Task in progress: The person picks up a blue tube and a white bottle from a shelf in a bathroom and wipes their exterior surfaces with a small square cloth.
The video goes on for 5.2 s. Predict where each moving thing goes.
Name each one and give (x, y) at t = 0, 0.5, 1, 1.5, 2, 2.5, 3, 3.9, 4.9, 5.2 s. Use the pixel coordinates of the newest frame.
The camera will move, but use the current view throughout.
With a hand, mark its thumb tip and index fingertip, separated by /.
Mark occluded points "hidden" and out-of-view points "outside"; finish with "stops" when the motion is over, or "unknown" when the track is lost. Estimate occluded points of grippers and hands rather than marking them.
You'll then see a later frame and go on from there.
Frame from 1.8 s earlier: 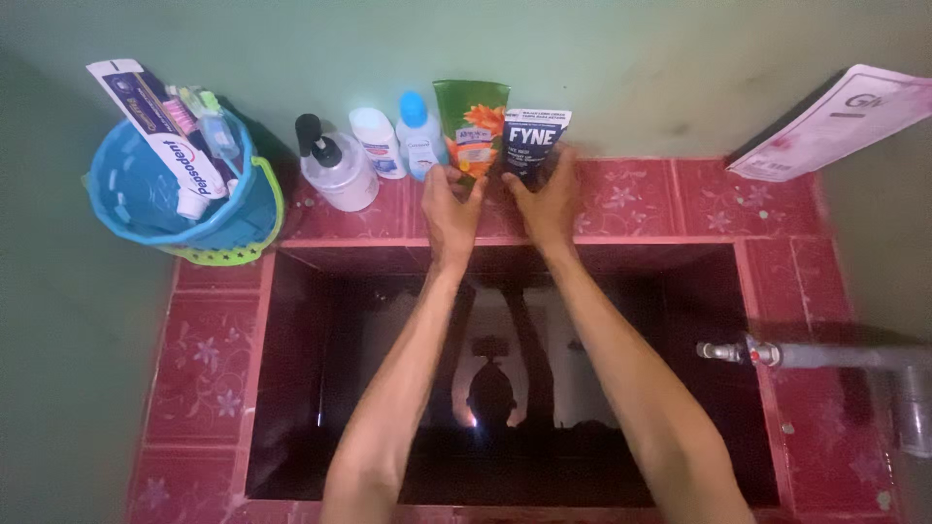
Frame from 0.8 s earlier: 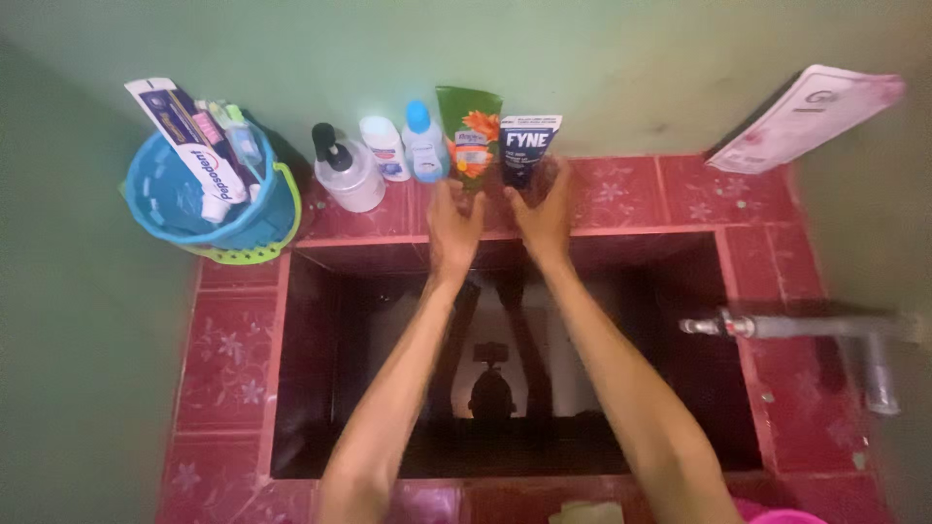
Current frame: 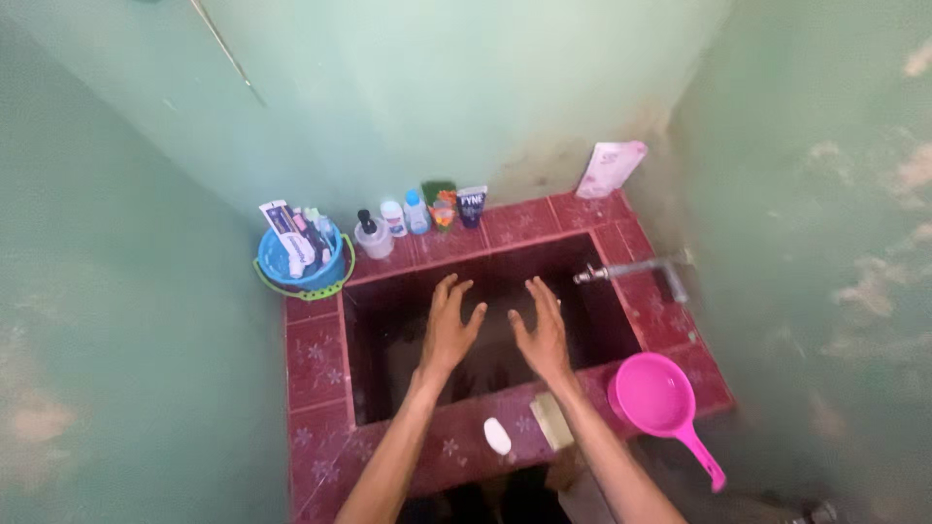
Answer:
small square cream cloth: (552, 421) (552, 421) (552, 421) (552, 421) (553, 387) (578, 446) (539, 480) (561, 458) outside outside
white shampoo bottle: (498, 438) (498, 438) (498, 438) (498, 438) (498, 438) (498, 438) (498, 438) (524, 429) outside outside
left hand: (483, 308)/(468, 283) (513, 371)/(506, 350) (558, 437)/(553, 422) (548, 432)/(549, 424) (561, 430)/(560, 411) (570, 461)/(572, 450) (510, 462)/(511, 440) (527, 450)/(528, 415) outside/(600, 509) outside/(606, 517)
right hand: (513, 314)/(531, 283) (560, 373)/(580, 344) (595, 442)/(600, 423) (590, 438)/(594, 423) (568, 404)/(577, 403) (578, 450)/(583, 436) (551, 494)/(556, 474) (542, 471)/(558, 455) outside outside

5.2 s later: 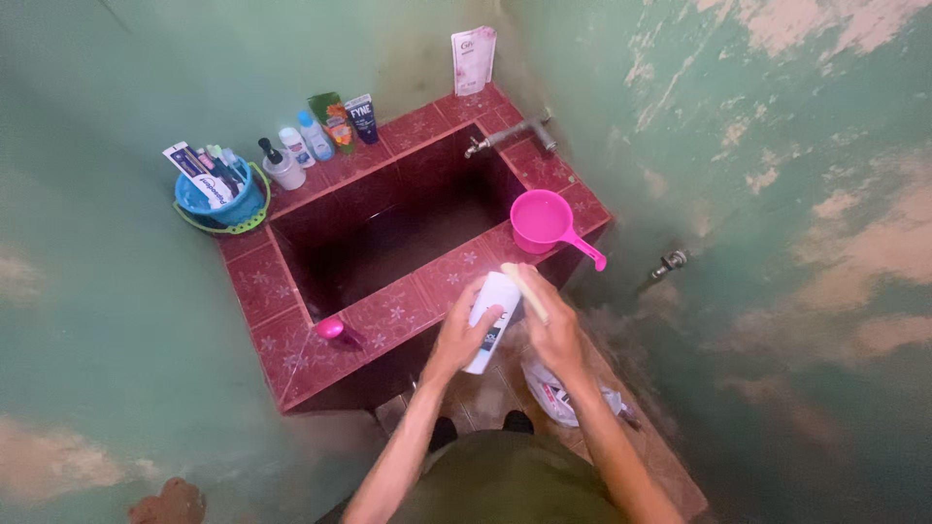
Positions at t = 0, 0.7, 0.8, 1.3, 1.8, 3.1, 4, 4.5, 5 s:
small square cream cloth: (524, 291) (509, 357) (508, 347) (510, 291) (524, 340) (521, 291) (511, 297) (541, 294) (543, 295)
white shampoo bottle: (491, 320) (488, 301) (489, 300) (496, 320) (493, 312) (497, 323) (487, 317) (500, 325) (503, 331)
left hand: (498, 307)/(490, 276) (474, 274)/(453, 245) (478, 276)/(461, 245) (484, 290)/(470, 260) (476, 284)/(461, 250) (491, 300)/(472, 263) (497, 316)/(486, 280) (499, 320)/(481, 281) (493, 307)/(473, 266)
right hand: (531, 299)/(529, 268) (504, 378)/(503, 335) (505, 371)/(505, 329) (504, 311)/(512, 266) (516, 359)/(528, 307) (521, 306)/(521, 266) (520, 324)/(502, 285) (543, 313)/(540, 270) (537, 307)/(545, 267)

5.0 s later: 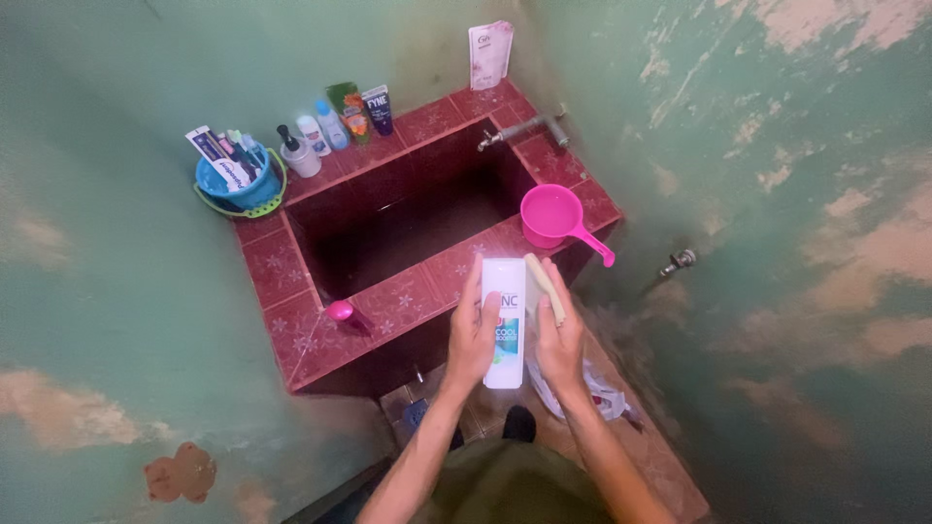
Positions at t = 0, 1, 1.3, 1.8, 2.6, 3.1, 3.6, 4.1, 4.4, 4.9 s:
small square cream cloth: (545, 287) (503, 340) (504, 279) (527, 276) (513, 347) (513, 264) (503, 349) (521, 264) (517, 267) (495, 344)
white shampoo bottle: (504, 322) (486, 291) (492, 311) (494, 310) (469, 283) (495, 307) (480, 284) (504, 319) (500, 321) (466, 276)
left hand: (495, 297)/(477, 257) (469, 266)/(454, 235) (481, 281)/(466, 251) (479, 282)/(465, 251) (453, 258)/(433, 228) (488, 276)/(473, 244) (468, 261)/(449, 231) (491, 287)/(477, 255) (493, 290)/(478, 254) (448, 249)/(431, 221)
right hand: (538, 299)/(547, 260) (505, 365)/(498, 322) (499, 298)/(503, 254) (522, 284)/(522, 249) (512, 357)/(512, 317) (509, 295)/(504, 252) (515, 381)/(496, 334) (518, 278)/(525, 236) (513, 301)/(511, 255) (509, 386)/(486, 337)

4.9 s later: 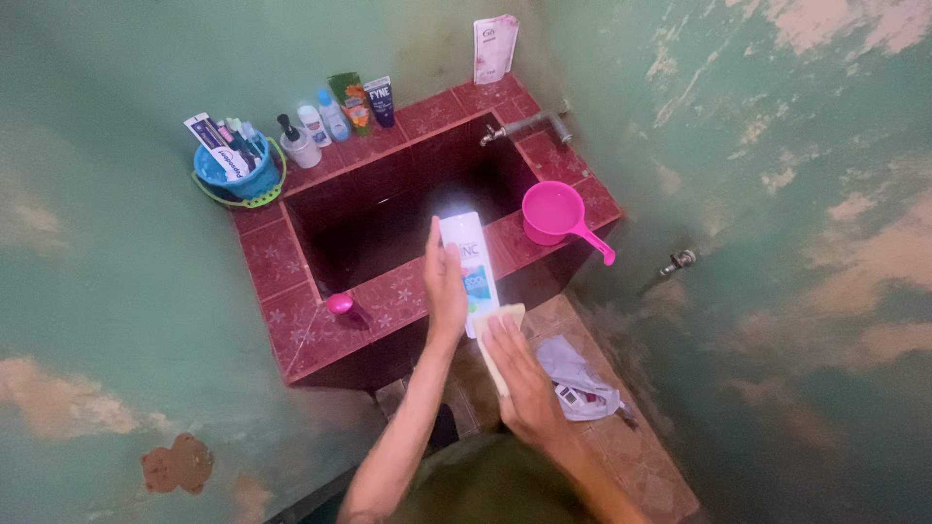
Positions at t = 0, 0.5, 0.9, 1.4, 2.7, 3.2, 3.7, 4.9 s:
small square cream cloth: (498, 342) (541, 270) (505, 304) (528, 314) (548, 276) (526, 272) (518, 277) (547, 266)
white shampoo bottle: (470, 274) (505, 306) (486, 292) (481, 287) (504, 287) (500, 288) (491, 299) (512, 313)
left hand: (453, 245)/(436, 217) (492, 277)/(474, 242) (471, 266)/(455, 233) (467, 258)/(447, 224) (500, 288)/(482, 251) (505, 301)/(499, 270) (499, 304)/(494, 269) (503, 285)/(497, 256)
right hand: (511, 384)/(489, 334) (539, 286)/(550, 243) (500, 333)/(500, 288) (533, 323)/(536, 289) (552, 288)/(555, 251) (527, 302)/(517, 259) (521, 308)/(506, 266) (538, 280)/(550, 237)

